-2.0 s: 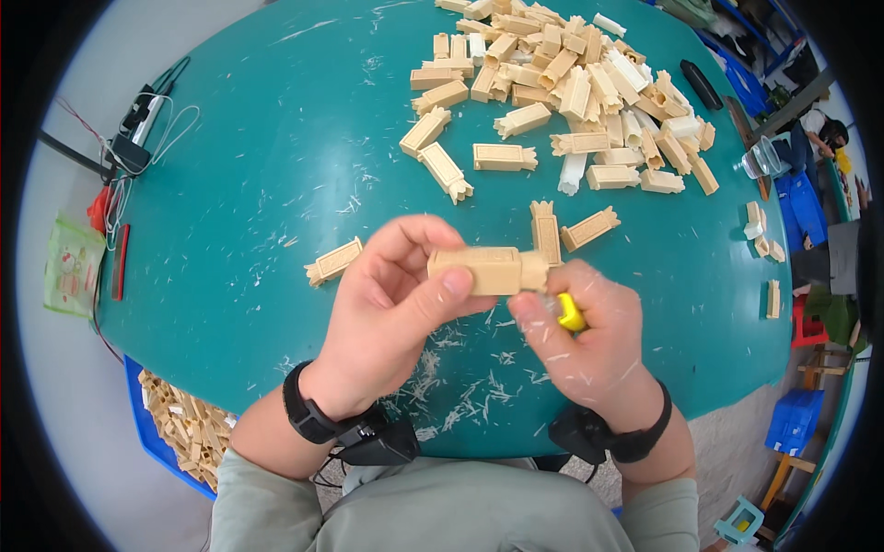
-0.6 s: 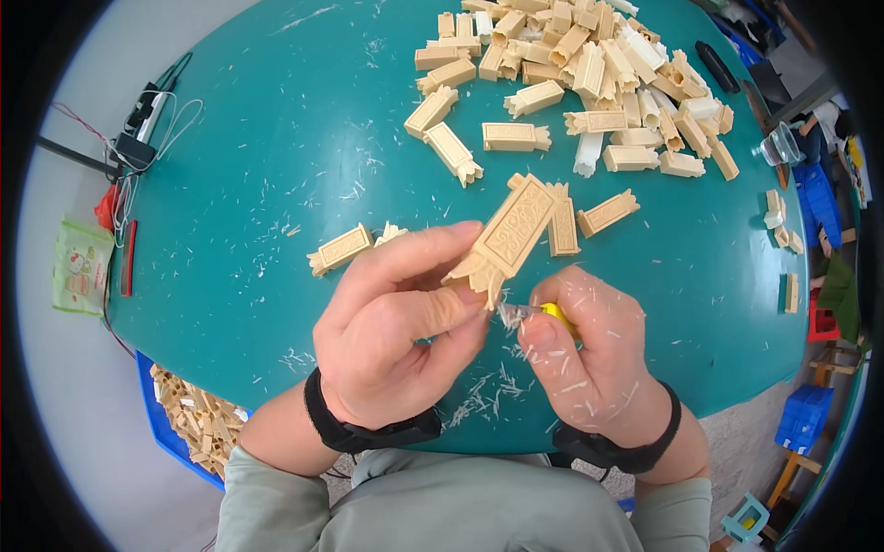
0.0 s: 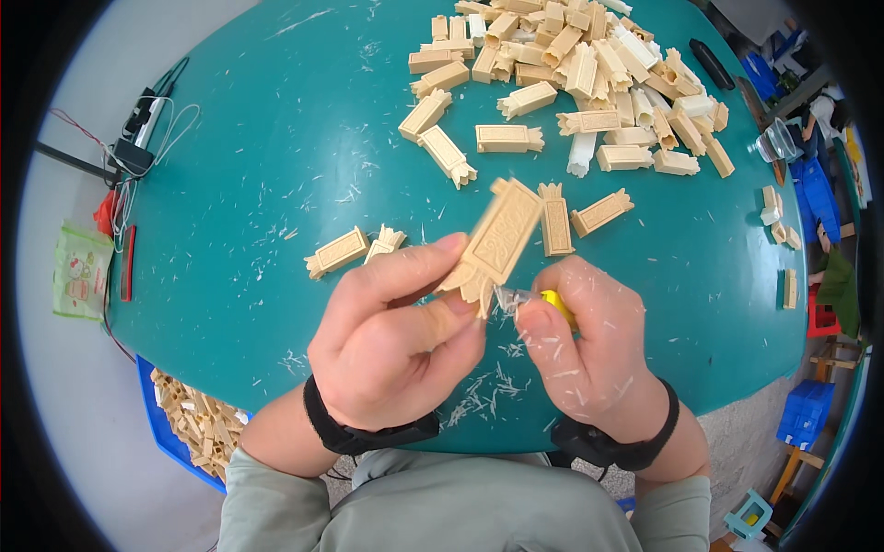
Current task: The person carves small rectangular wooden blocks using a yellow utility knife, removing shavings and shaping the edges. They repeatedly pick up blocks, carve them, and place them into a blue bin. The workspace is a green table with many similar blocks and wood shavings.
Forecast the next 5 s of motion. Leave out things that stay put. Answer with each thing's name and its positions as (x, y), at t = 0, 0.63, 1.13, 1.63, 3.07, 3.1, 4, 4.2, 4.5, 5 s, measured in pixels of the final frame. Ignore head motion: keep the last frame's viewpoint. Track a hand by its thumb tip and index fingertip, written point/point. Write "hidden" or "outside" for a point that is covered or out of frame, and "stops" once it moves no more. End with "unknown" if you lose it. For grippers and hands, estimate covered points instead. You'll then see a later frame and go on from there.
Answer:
yellow utility knife: (552, 302) (566, 233) (589, 283) (593, 298) (555, 305) (554, 306) (584, 305) (563, 300) (557, 310) (556, 314)
beige carved rectangular block: (496, 243) (396, 257) hidden hidden (398, 251) stops
beige carved rectangular block: (555, 221) (554, 215) (495, 262) (502, 279) (494, 245) (499, 246) (476, 283) (450, 284) (445, 292) (445, 295)
left hand: (474, 305)/(456, 303) (408, 256)/(402, 234) (478, 279)/(465, 199) (477, 310)/(480, 251) (474, 313)/(464, 308) (473, 313)/(462, 308) (486, 320)/(488, 251) (477, 322)/(457, 248) (478, 323)/(443, 257) (475, 320)/(437, 261)
right hand: (502, 312)/(545, 309) (539, 241)/(574, 212) (519, 301)/(536, 236) (520, 315)/(537, 263) (501, 319)/(544, 305) (501, 322)/(544, 306) (523, 322)/(545, 260) (517, 321)/(542, 290) (507, 323)/(542, 311) (503, 327)/(544, 315)

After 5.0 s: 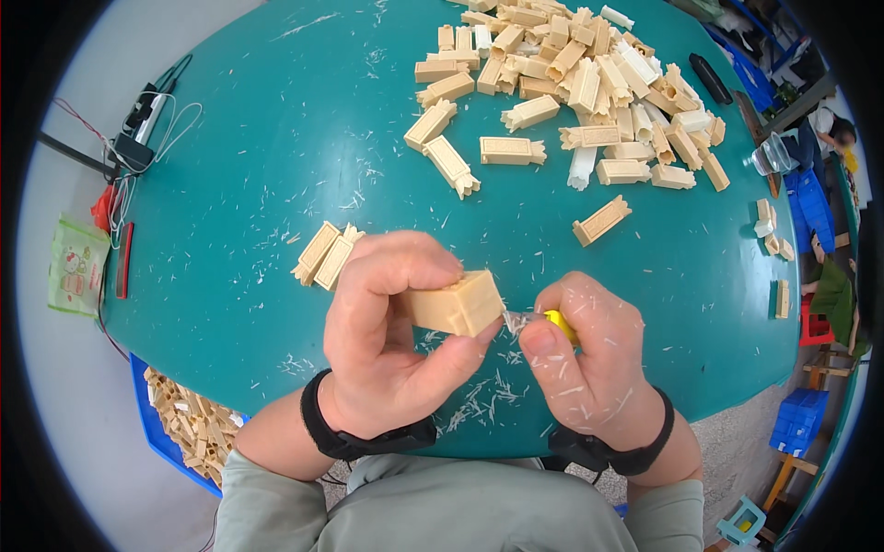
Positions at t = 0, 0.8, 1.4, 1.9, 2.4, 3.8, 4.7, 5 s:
yellow utility knife: (557, 323) (556, 280) (566, 324) (578, 305) (570, 310) (567, 326) (570, 307) (564, 308)
beige carved rectangular block: (456, 304) (486, 342) (463, 320) (477, 308) (468, 306) (477, 315) (470, 306) (476, 305)
left hand: (479, 328)/(448, 271) (514, 394)/(502, 327) (490, 356)/(478, 293) (495, 362)/(495, 279) (492, 336)/(485, 284) (501, 354)/(489, 289) (486, 329)/(472, 283) (475, 309)/(474, 285)
right hand: (507, 334)/(545, 323) (540, 293)/(570, 299) (517, 339)/(559, 326) (531, 320)/(567, 313) (519, 320)/(565, 313) (515, 345)/(559, 323) (527, 312)/(560, 320) (519, 311)/(558, 322)

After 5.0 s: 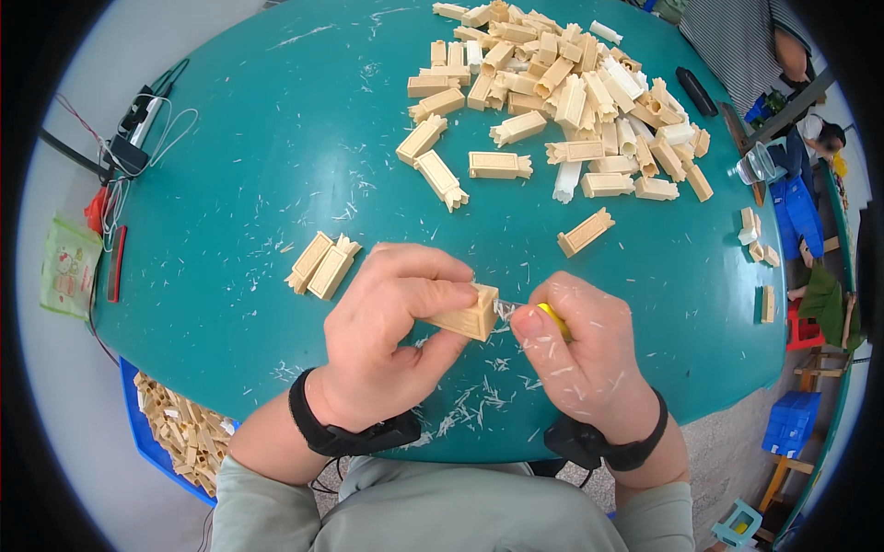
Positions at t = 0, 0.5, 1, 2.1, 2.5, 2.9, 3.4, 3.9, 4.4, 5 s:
yellow utility knife: (548, 315) (617, 239) (583, 269) (573, 336) (586, 337) (597, 334) (546, 344) (539, 342) (545, 332) (622, 304)
beige carved rectangular block: (466, 312) (473, 305) (417, 265) hidden hidden (398, 261) stops
beige carved rectangular block: (586, 232) (582, 235) (546, 248) (493, 314) (509, 299) (522, 297) (500, 266) (506, 268) (501, 265) (534, 285)
left hand: (464, 316)/(464, 293) (486, 325)/(484, 283) (413, 276)/(412, 257) (485, 330)/(460, 286) (481, 321)/(463, 277) (477, 330)/(482, 297) (477, 328)/(466, 313) (470, 334)/(469, 321) (478, 334)/(468, 323) (491, 346)/(477, 312)
right hand: (506, 318)/(543, 329) (573, 231)/(600, 229) (541, 276)/(551, 215) (525, 357)/(521, 245) (519, 334)/(547, 279) (524, 332)/(553, 268) (500, 369)/(532, 327) (488, 355)/(530, 340) (491, 339)/(540, 324) (554, 287)/(560, 262)

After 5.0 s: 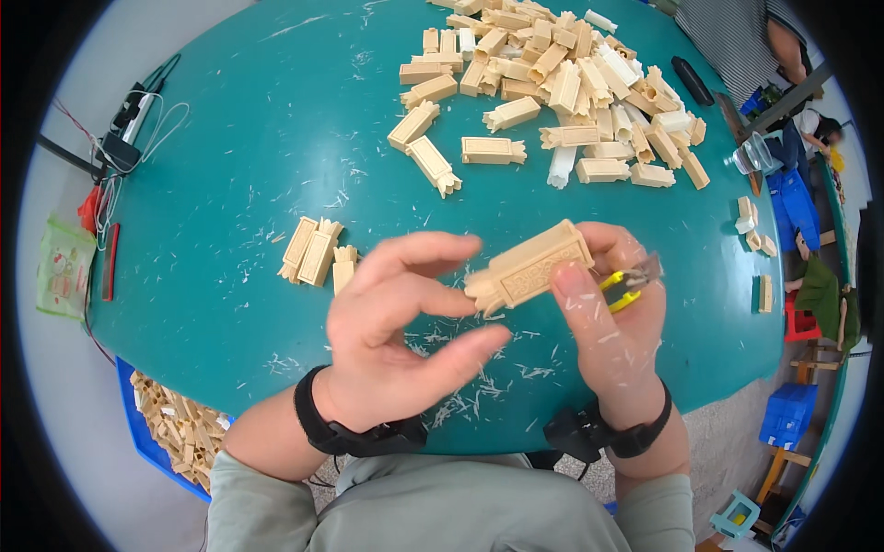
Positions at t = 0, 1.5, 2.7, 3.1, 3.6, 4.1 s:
yellow utility knife: (622, 288) (544, 316) (560, 318) (554, 316) (571, 282) (556, 302)
beige carved rectangular block: (532, 266) (451, 309) (472, 301) (467, 306) (481, 316) (463, 306)
left hand: (488, 332)/(473, 296) (475, 331)/(446, 281) (494, 349)/(475, 265) (480, 343)/(462, 275) (489, 361)/(499, 285) (476, 329)/(461, 284)
right hand: (552, 271)/(558, 246) (492, 323)/(536, 319) (508, 339)/(547, 321) (501, 335)/(548, 317) (548, 287)/(568, 299) (512, 310)/(547, 318)

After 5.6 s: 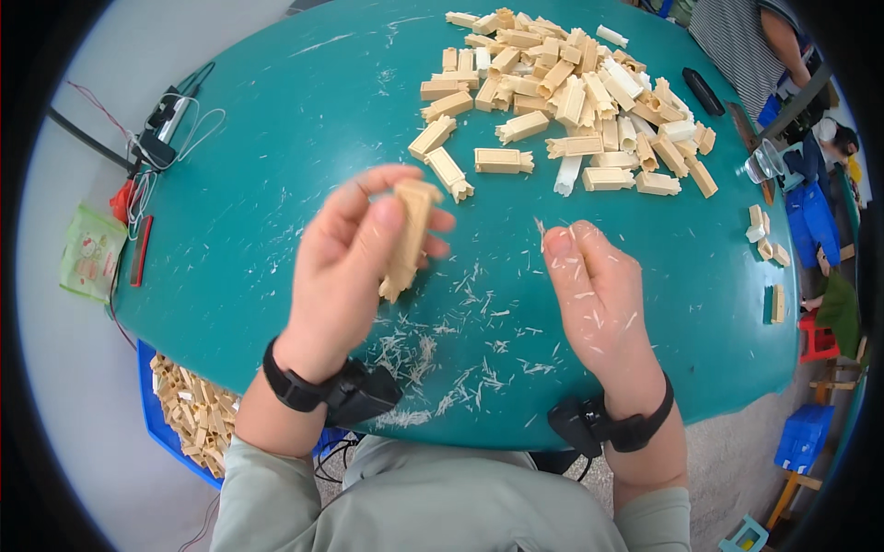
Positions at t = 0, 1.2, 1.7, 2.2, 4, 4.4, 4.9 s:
yellow utility knife: (550, 236) (600, 314) (610, 311) (597, 273) (589, 280) (553, 249) (514, 213)
beige carved rectangular block: (407, 237) (512, 294) (500, 328) (367, 262) hidden hidden hidden
beige carved rectangular block: (342, 248) (342, 248) (342, 248) (332, 233) hidden hidden hidden
left hand: (394, 203)/(418, 177) (506, 313)/(488, 266) (494, 319)/(489, 271) (388, 262)/(359, 223) (116, 391)/(114, 391) (134, 352)/(138, 304) (389, 254)/(392, 208)
right hand: (544, 235)/(562, 272) (527, 316)/(529, 280) (544, 303)/(536, 290) (540, 259)/(536, 258) (566, 226)/(563, 233) (512, 246)/(517, 237) (504, 223)/(520, 202)

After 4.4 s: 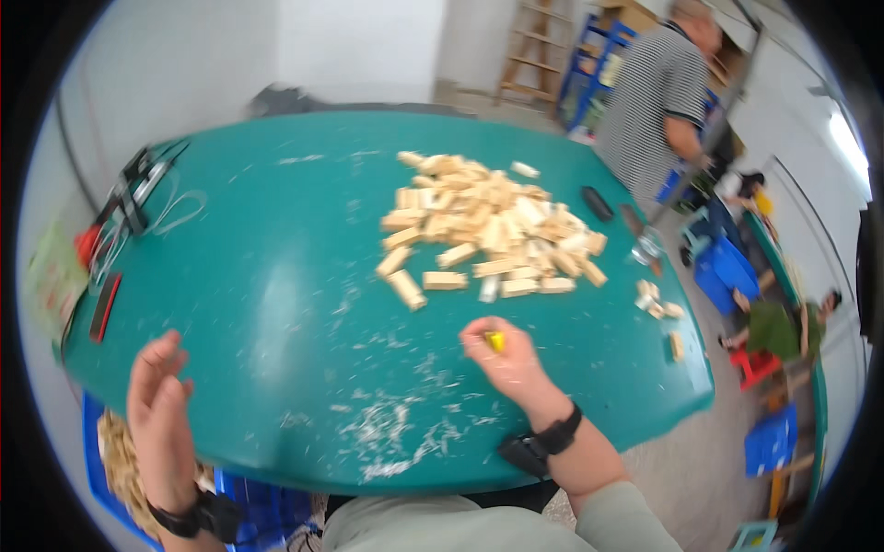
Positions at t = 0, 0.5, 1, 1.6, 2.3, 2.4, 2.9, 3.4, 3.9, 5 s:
yellow utility knife: (495, 341) (464, 321) (516, 354) (419, 337) (383, 314) (393, 318) (379, 326) (377, 323) (336, 312) (248, 395)
left hand: (167, 385)/(164, 344) (396, 340)/(396, 311) (428, 363)/(432, 350) (427, 366)/(438, 366) (401, 340)/(417, 337) (405, 344)/(426, 344) (390, 327)/(402, 335) (385, 325)/(393, 332) (349, 324)/(355, 330) (262, 398)/(259, 404)
right hand: (467, 341)/(469, 336) (457, 327)/(467, 313) (506, 341)/(507, 337) (417, 336)/(422, 318) (382, 351)/(403, 305) (341, 377)/(351, 334) (446, 376)/(442, 345) (682, 398)/(686, 372) (639, 427)/(641, 408) (635, 440)/(629, 418)

